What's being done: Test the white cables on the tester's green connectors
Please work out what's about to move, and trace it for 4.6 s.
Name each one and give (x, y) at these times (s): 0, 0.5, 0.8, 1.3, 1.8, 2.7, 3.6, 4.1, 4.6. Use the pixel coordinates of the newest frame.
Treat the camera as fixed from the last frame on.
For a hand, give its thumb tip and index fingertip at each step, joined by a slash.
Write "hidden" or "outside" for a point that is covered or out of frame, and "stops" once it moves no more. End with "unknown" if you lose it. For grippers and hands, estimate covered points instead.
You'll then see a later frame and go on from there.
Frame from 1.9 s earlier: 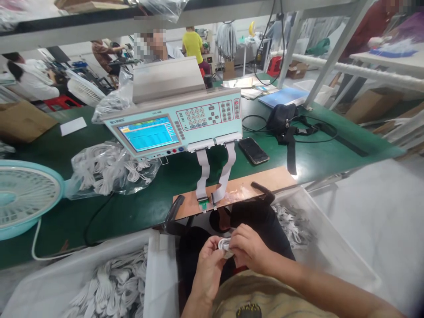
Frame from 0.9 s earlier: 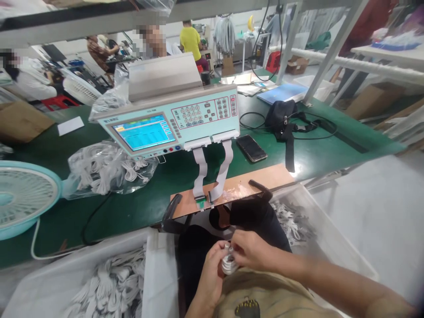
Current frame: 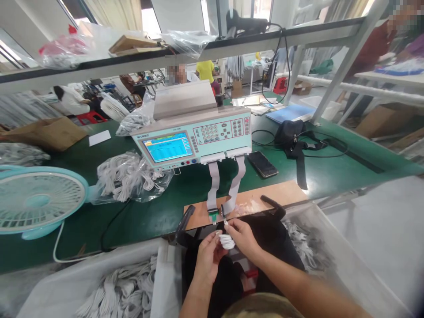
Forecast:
left hand: (222, 234)/(221, 232) (218, 232)/(222, 232) (217, 229)/(220, 233) (215, 229)/(220, 235) (215, 230)/(219, 235) (215, 224)/(221, 226) (214, 246)/(218, 249) (220, 252)/(223, 257) (226, 251)/(228, 255)
right hand: (226, 226)/(228, 233) (224, 225)/(228, 232) (223, 223)/(226, 230) (222, 223)/(225, 231) (222, 223)/(225, 231) (221, 224)/(223, 231) (316, 197)/(319, 191) (295, 182)/(293, 179) unknown

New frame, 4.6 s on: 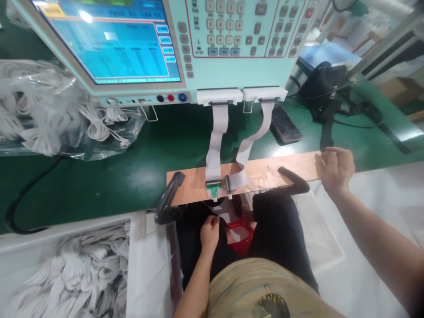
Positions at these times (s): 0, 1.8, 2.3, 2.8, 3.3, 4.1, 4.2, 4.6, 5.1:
coiled white cable: hidden hidden (234, 213) (259, 283) (269, 297) (257, 272) (250, 249) (237, 225) (237, 227)

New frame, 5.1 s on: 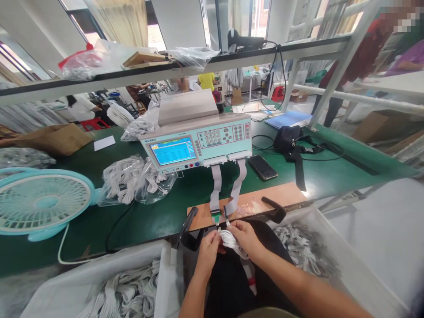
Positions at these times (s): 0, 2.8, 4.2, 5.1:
coiled white cable: hidden (209, 240) (257, 295) (232, 245)
coiled white cable: hidden (206, 262) (238, 284) hidden
left hand: (223, 232)/(227, 235) (219, 255)/(217, 241) (251, 265)/(247, 269) unknown
right hand: (228, 225)/(231, 233) (225, 224)/(229, 232) (251, 280)/(252, 282) (226, 227)/(229, 233)

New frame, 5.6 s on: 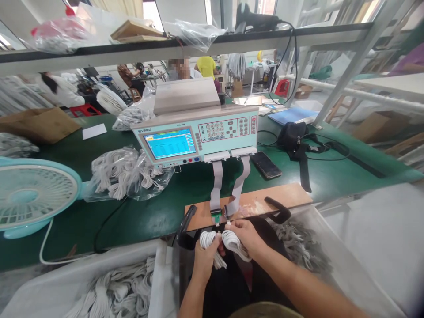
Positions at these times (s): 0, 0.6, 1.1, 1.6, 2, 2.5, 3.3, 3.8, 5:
coiled white cable: hidden (209, 241) (208, 239) (209, 237) (213, 243) (244, 265) (273, 284) (267, 309) (231, 246)
right hand: (226, 225)/(230, 234) (226, 225)/(229, 234) (227, 227)/(227, 235) (227, 228)/(225, 233) (227, 229)/(230, 236) (282, 243)/(284, 238) (289, 281)/(278, 256) (270, 308)/(269, 294) (230, 227)/(232, 235)

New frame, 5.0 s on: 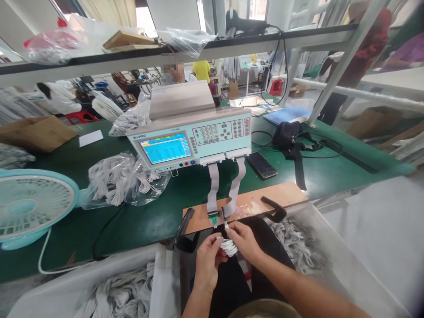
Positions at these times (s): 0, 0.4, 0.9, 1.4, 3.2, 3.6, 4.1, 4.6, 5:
coiled white cable: (229, 247) (227, 244) (228, 244) (227, 244) (225, 245) (228, 249) (283, 256) hidden hidden
coiled white cable: hidden hidden hidden hidden hidden (211, 261) (247, 279) (268, 281) (264, 268)
coiled white cable: hidden hidden hidden hidden hidden (206, 272) (235, 280) (243, 294) (241, 295)
left hand: (223, 237)/(222, 235) (219, 234)/(224, 236) (216, 232)/(220, 239) (216, 231)/(220, 240) unknown
right hand: (227, 228)/(229, 236) (225, 226)/(229, 233) (225, 227)/(231, 235) (225, 227)/(231, 236) (224, 228)/(229, 236) (225, 228)/(231, 236) (280, 247)/(283, 251) (274, 297)/(256, 274) (263, 251)/(248, 250)

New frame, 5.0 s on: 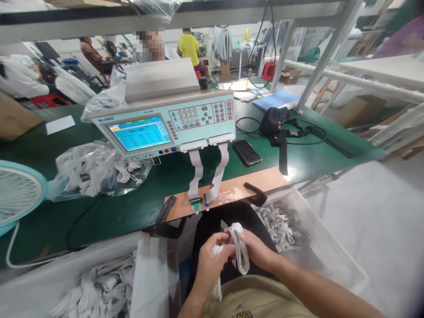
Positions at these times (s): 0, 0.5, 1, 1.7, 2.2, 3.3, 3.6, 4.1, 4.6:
coiled white cable: (240, 248) (227, 234) (231, 253) (226, 259) (224, 248) (204, 231) stops
coiled white cable: (217, 273) (218, 274) (214, 263) (213, 264) (207, 270) (190, 252) (198, 251) (201, 248) (200, 246)
left hand: (231, 246)/(228, 241) (230, 242)/(227, 239) (223, 247)/(223, 233) (224, 255)/(225, 244) (216, 232)/(218, 237) (199, 219)/(204, 221) (199, 218)/(204, 222) (198, 218)/(203, 221) (198, 213)/(201, 222)
right hand: (239, 233)/(226, 233) (230, 244)/(224, 227) (231, 239)/(220, 233) (227, 245)/(228, 245) (220, 230)/(220, 229) (204, 212)/(209, 220) (203, 212)/(210, 220) (203, 213)/(203, 219) (203, 213)/(204, 219)

